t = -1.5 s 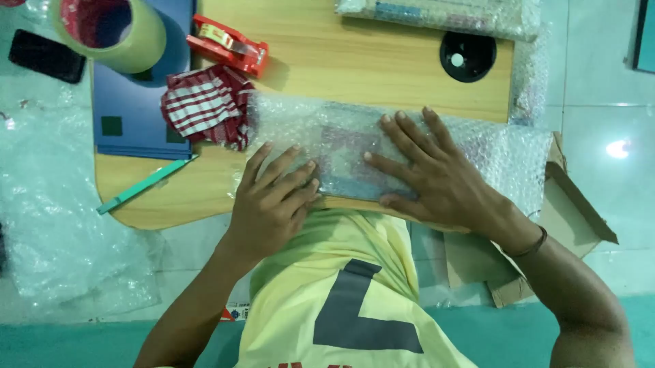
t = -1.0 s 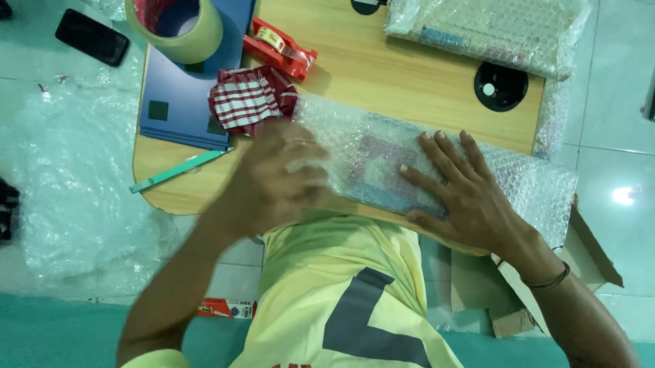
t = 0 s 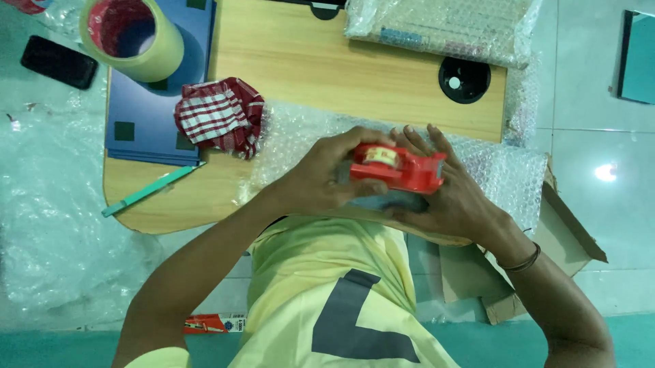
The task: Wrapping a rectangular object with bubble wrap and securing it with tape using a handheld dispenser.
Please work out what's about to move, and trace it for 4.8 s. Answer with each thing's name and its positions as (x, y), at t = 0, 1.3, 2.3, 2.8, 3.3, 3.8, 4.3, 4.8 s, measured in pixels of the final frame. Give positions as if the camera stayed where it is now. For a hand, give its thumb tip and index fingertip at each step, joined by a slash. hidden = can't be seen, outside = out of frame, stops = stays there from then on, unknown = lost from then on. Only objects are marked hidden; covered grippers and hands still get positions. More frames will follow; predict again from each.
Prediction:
red tape dispenser: (395, 169) (381, 182) (379, 185) (382, 189) (382, 190) (380, 189) (378, 187) (376, 174)
left hand: (382, 197)/(391, 146) (367, 198)/(378, 165) (371, 200)/(379, 163) (370, 203)/(379, 166) (373, 204)/(382, 167) (373, 205)/(381, 168) (371, 202)/(379, 167) (368, 189)/(374, 152)
right hand: (387, 219)/(384, 153) (426, 205)/(434, 214) (416, 200)/(422, 204) (417, 206)/(424, 205) (421, 207)/(422, 204) (416, 203)/(419, 204) (412, 203)/(419, 208) (423, 200)/(433, 210)

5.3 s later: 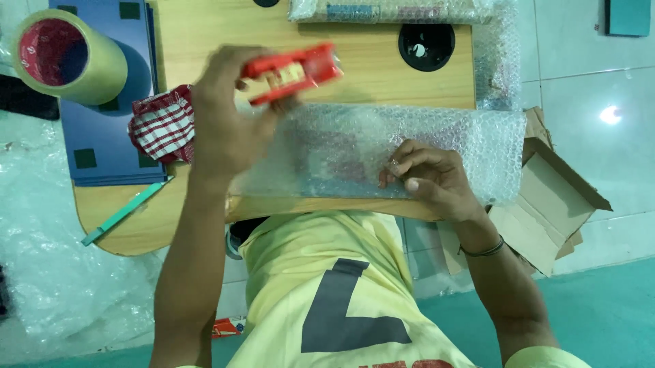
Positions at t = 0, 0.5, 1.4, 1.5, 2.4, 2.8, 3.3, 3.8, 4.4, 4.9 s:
red tape dispenser: (290, 76) (258, 47) (244, 49) stops
bubble-wrapped rectangular package: (374, 153) (374, 153) (374, 153) (374, 153) (354, 142) (357, 138) (360, 138) (366, 136) (376, 139) (378, 139)
left hand: (307, 101)/(269, 53) (274, 74)/(227, 17) (383, 171)/(383, 175) (371, 170)/(374, 176) (295, 247)/(308, 183) (288, 258)/(315, 189) (293, 245)/(316, 191) (309, 232)/(295, 215) (317, 183)/(319, 175) (317, 181)/(317, 175)
right hand: (405, 183)/(399, 174) (395, 181)/(393, 171) (386, 186)/(381, 173) (390, 187)/(387, 149) (339, 188)/(327, 159) (337, 188)/(321, 162) (341, 183)/(315, 166) (354, 168)/(320, 159) (357, 170)/(324, 150) (362, 171)/(334, 145)

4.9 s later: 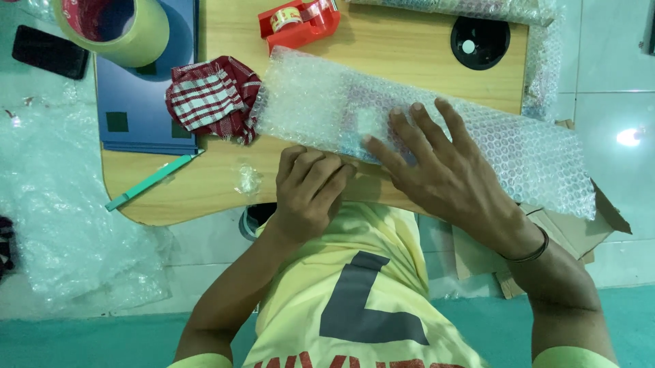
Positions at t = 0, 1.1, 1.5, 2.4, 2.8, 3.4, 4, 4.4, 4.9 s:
red tape dispenser: (299, 22) (299, 22) (299, 22) (299, 22) (299, 22) outside (314, 1) stops
left hand: (352, 171)/(354, 164) (346, 175)/(341, 168) (351, 160)/(358, 139) (358, 157)/(362, 144) (326, 138)/(312, 102) (258, 30)/outside (296, 25)/outside (279, 20)/outside (280, 23)/outside
right hand: (393, 166)/(371, 137) (400, 166)/(362, 146) (395, 169)/(373, 139) (384, 182)/(385, 138) (391, 196)/(392, 169) outside (339, 18)/(348, 10) (361, 15)/(369, 32) (366, 7)/(370, 26)

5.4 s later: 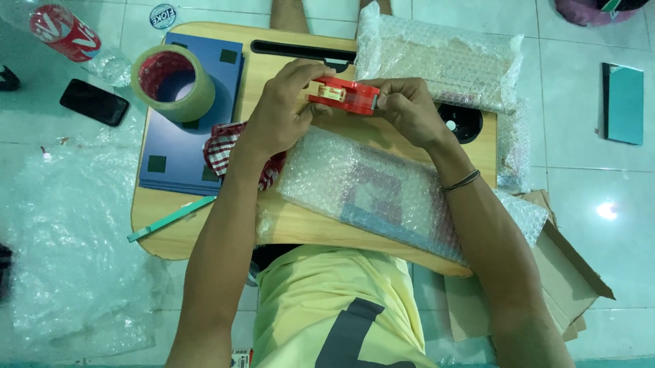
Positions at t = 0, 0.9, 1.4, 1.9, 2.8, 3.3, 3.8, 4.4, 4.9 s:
red tape dispenser: (343, 95) (345, 96) (345, 96) (336, 89) (330, 97) (321, 96) stops
left hand: (315, 112)/(332, 71) (337, 111)/(337, 73) (339, 111)/(338, 73) (328, 107)/(323, 66) (351, 117)/(343, 92) (354, 113)/(339, 111) (297, 88)/(294, 81) (301, 261)/(317, 209) (304, 242)/(315, 207)
right hand: (383, 105)/(379, 110) (380, 101)/(383, 109) (380, 102)/(382, 108) (392, 102)/(392, 106) (360, 130)/(354, 121) (362, 120)/(349, 99) (321, 197)/(317, 146) (328, 189)/(315, 131) (323, 185)/(313, 133)

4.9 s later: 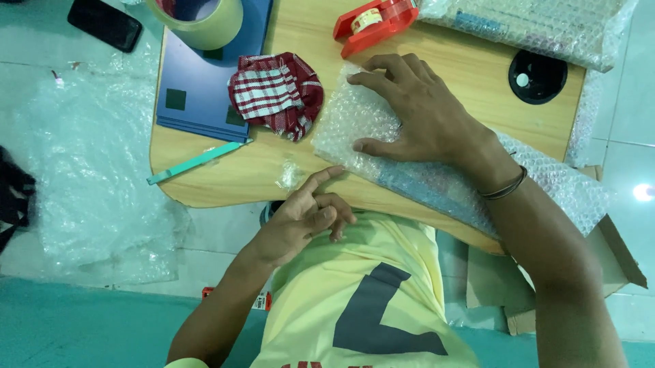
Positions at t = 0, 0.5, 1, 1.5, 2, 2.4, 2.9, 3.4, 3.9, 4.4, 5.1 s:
bubble-wrapped rectangular package: (453, 164) (453, 165) (453, 166) (455, 164) (454, 165) (452, 166) (452, 165) (453, 166) (467, 160) stops
left hand: (331, 210)/(344, 168) (305, 205)/(337, 165) (324, 210)/(336, 172) (329, 207)/(336, 171) (336, 200)/(332, 181) (331, 171)/(335, 162) (327, 177)/(330, 169) (332, 192)/(327, 177) (337, 186)/(331, 177) (373, 165)/(364, 162) (368, 173)/(344, 155)
right hand: (358, 144)/(355, 78) (354, 146)/(356, 81) (352, 148)/(353, 84) (342, 150)/(348, 76) (338, 153)/(357, 58) (341, 151)/(354, 62) (338, 147)/(356, 56) (341, 143)/(361, 51) (391, 106)/(413, 10) (398, 110)/(423, 4) (391, 110)/(417, 8)

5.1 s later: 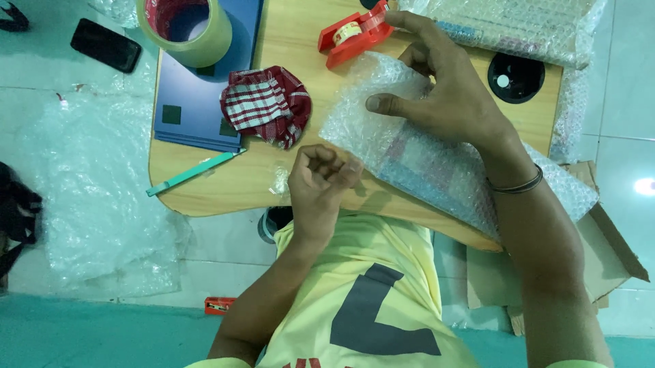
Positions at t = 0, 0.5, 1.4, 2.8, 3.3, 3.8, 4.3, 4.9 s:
red tape dispenser: (355, 36) (355, 36) (355, 36) (366, 26) (366, 22) (373, 28) stops
bubble-wrapped rectangular package: (452, 156) (449, 160) (434, 163) stops
left hand: (355, 171)/(333, 156) (350, 159)/(351, 159) (336, 156)/(303, 128) (350, 48)/(362, 6) (349, 49)/outside (370, 60)/outside (371, 60)/(370, 5) (379, 61)/(375, 3)
right hand: (373, 110)/(388, 16) (367, 116)/(380, 19) (405, 112)/(419, 28) (377, 42)/(391, 39) (406, 39)/(420, 48) (416, 40)/(422, 45) (421, 41)/(427, 48) (423, 40)/(425, 44)

